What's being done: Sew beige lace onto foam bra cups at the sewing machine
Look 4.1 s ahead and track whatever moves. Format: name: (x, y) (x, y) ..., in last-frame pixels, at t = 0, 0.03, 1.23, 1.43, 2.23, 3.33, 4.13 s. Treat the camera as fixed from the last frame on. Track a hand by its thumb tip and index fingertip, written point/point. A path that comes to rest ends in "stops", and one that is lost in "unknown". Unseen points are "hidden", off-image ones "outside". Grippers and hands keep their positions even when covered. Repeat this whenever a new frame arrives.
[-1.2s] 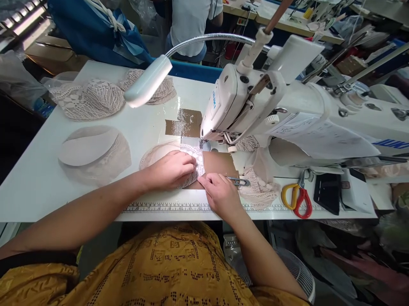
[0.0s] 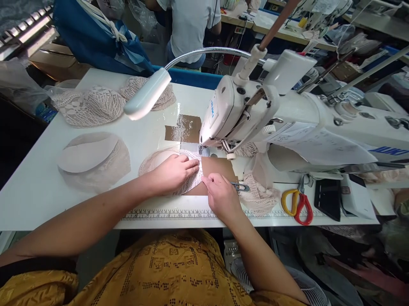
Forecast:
beige lace foam bra cup: (171, 170) (171, 170) (170, 151) (171, 147) (171, 144) (177, 174) (178, 166)
left hand: (189, 174)/(199, 168) (188, 174)/(198, 168) (189, 165)/(200, 164) (190, 162)/(200, 161) (187, 153)/(193, 147) (195, 164)/(200, 158) (193, 165)/(201, 159)
right hand: (212, 183)/(200, 179) (211, 183)/(200, 178) (208, 170)/(199, 166) (207, 167)/(198, 160) stops

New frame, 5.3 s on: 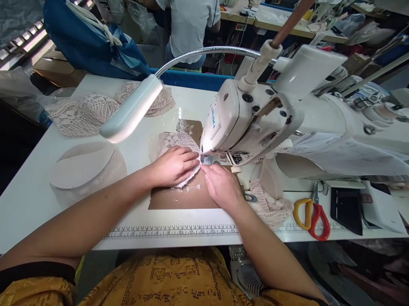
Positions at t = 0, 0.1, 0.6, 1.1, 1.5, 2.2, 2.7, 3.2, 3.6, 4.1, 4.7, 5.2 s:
left hand: (195, 172)/(201, 164) (194, 175)/(200, 166) (190, 177)/(197, 172) (196, 178)/(201, 168) (196, 182)/(201, 171) (194, 182)/(198, 173) (193, 182)/(198, 177) (188, 172)/(191, 175) (195, 168)/(189, 173) (196, 172)/(192, 176) (193, 175)/(189, 175) (195, 179)/(194, 176)
right hand: (208, 174)/(200, 165) (209, 173)/(200, 165) (209, 177)/(199, 169) (211, 176)/(200, 168) (210, 178)/(199, 172) (211, 174)/(203, 167) (208, 177)/(199, 171) (208, 173)/(201, 164) (199, 169)/(198, 165) (199, 170)/(197, 165) (202, 173)/(198, 174) (207, 178)/(199, 173)

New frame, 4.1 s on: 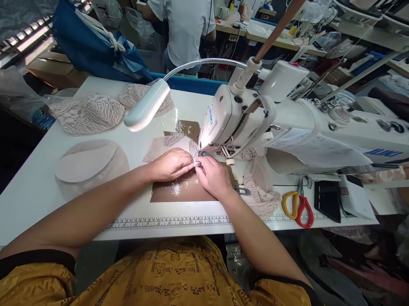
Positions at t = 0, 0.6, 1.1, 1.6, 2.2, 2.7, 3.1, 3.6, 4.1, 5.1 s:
beige lace foam bra cup: (172, 152) (171, 151) (171, 150) (170, 149) (160, 145) (160, 143) (157, 140) stops
beige lace foam bra cup: (91, 167) (91, 167) (91, 167) (91, 167) (91, 167) (91, 167) (104, 193) (182, 196) (181, 196) (183, 191)
left hand: (195, 167)/(191, 171) (192, 170)/(188, 170) (194, 174)/(193, 171) (193, 168)/(198, 162) (184, 152)/(189, 145) (153, 145)/(148, 133) (99, 183)/(99, 184) (188, 175)/(191, 169) (190, 179)/(194, 169) (197, 172)/(199, 169)
right hand: (198, 166)/(195, 162) (200, 169)/(196, 170) (205, 173)/(197, 170) (203, 171)/(196, 163) (203, 171)/(196, 165) (203, 172)/(197, 167) (204, 172)/(197, 168) (198, 184)/(200, 191) (197, 182)/(202, 188) (202, 173)/(199, 167)

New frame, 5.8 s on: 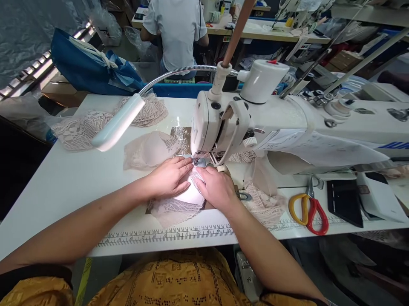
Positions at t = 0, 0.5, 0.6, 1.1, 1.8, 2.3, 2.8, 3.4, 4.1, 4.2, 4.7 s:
beige lace foam bra cup: (177, 197) (175, 189) (175, 189) (173, 186) (171, 181) (171, 180) (172, 179) (172, 173) (172, 167) stops
left hand: (190, 182)/(193, 164) (184, 178)/(192, 170) (187, 179)/(192, 174) (184, 175)/(188, 172) (183, 179)/(197, 177) (184, 177)/(196, 173) (186, 175)/(196, 170) (187, 173)/(194, 165) (188, 182)/(194, 173) (188, 182)/(195, 173) (191, 182)/(194, 166)
right hand: (197, 178)/(196, 169) (204, 176)/(198, 169) (206, 176)/(198, 169) (203, 178)/(194, 173) (205, 176)/(195, 168) (203, 177)/(193, 171) (202, 174)/(194, 170) (202, 175)/(194, 169) (201, 179)/(193, 177) (201, 179)/(193, 177) (203, 177)/(194, 169)

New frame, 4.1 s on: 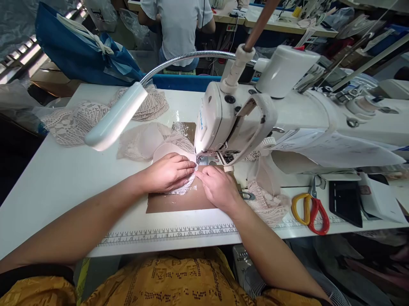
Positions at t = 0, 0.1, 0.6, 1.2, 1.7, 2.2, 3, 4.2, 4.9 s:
beige lace foam bra cup: (174, 165) (174, 165) (175, 162) (174, 164) (174, 164) (174, 160) (173, 155) (171, 172) (170, 161)
left hand: (190, 180)/(197, 171) (190, 181)/(198, 172) (194, 181)/(197, 163) (189, 185)/(194, 175) (191, 183)/(195, 176) (191, 176)/(198, 169) (191, 170)/(197, 166) (191, 187)/(196, 177) (192, 178)/(196, 170)
right hand: (204, 178)/(195, 175) (204, 177)/(195, 175) (206, 175)/(197, 167) (204, 184)/(194, 181) (203, 187)/(194, 187) (202, 187)/(197, 189) (207, 176)/(197, 168) (207, 180)/(197, 174) (205, 183)/(196, 179)

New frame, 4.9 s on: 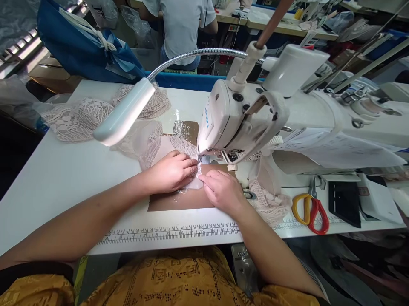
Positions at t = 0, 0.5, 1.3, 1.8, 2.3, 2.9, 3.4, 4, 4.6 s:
beige lace foam bra cup: (173, 160) (170, 153) (164, 151) (173, 188) (176, 191) (170, 204) (173, 210) (171, 214) (177, 214)
small metal thread snips: (249, 195) (249, 195) (249, 195) (230, 192) (230, 185) (201, 179) (196, 182) (193, 182) (201, 183)
left hand: (194, 177)/(198, 169) (189, 165)/(194, 162) (189, 167)/(190, 154) (179, 217)/(192, 210) (184, 174)/(188, 153) (186, 183)/(188, 180) (188, 187)/(192, 184) (189, 191)/(192, 188) (182, 195)/(190, 184)
right hand: (207, 182)/(198, 178) (206, 177)/(197, 167) (205, 177)/(198, 167) (244, 198)/(231, 189) (243, 194)/(229, 179) (200, 185)/(192, 172) (192, 187)/(188, 178) (190, 188)/(188, 181) (191, 187)/(190, 182)

